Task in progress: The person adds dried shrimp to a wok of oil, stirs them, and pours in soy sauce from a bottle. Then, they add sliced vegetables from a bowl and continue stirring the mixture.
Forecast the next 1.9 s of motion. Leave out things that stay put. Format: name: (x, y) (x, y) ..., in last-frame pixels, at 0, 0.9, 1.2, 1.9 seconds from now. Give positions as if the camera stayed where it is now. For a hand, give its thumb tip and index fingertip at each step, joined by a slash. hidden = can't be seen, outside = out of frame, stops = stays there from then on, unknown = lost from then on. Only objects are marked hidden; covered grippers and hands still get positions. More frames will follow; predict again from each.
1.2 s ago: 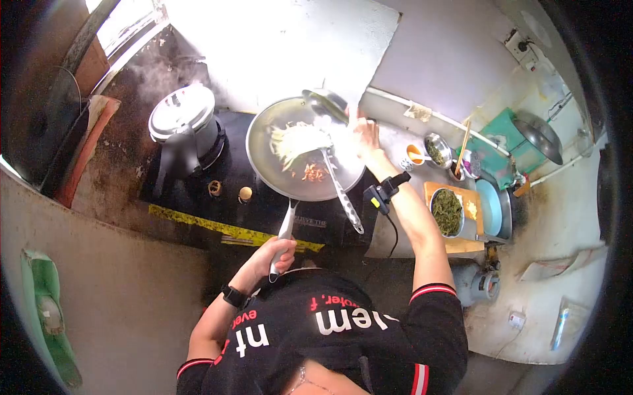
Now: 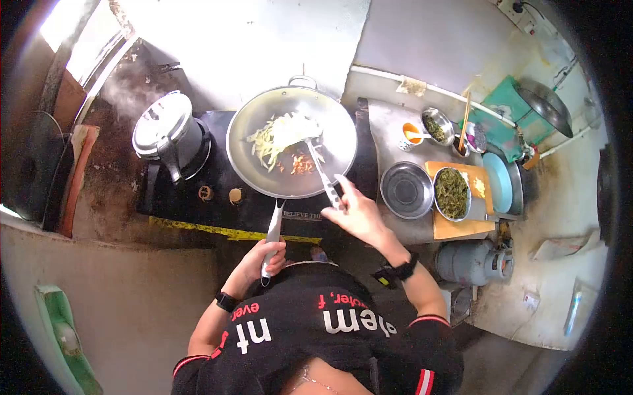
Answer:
pale sliced vegetables: (280, 136) (286, 167) (284, 161) (273, 151)
right hand: (332, 211)/(341, 176) (360, 207)/(347, 186) (370, 206)/(355, 186) (367, 214)/(349, 190)

